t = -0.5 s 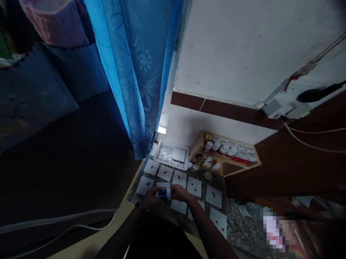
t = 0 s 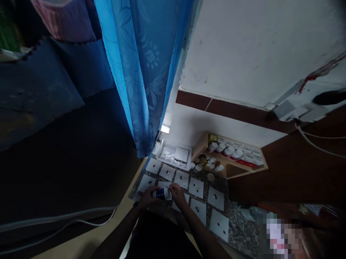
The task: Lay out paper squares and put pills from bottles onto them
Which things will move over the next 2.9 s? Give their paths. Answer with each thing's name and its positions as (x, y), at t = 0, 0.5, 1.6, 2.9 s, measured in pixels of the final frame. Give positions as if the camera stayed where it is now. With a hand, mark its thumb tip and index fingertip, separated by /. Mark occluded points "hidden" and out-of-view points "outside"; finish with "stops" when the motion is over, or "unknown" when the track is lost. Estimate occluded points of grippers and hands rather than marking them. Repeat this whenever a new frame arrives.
white pill bottle with blue label: (162, 193) (152, 189) (169, 200) (165, 195)
left hand: (160, 201)/(161, 188) (153, 196)/(151, 186) (166, 208)/(168, 195) (164, 203)/(164, 191)
right hand: (171, 187)/(169, 191) (167, 185)/(165, 186) (174, 204)/(174, 206) (182, 194)/(180, 196)

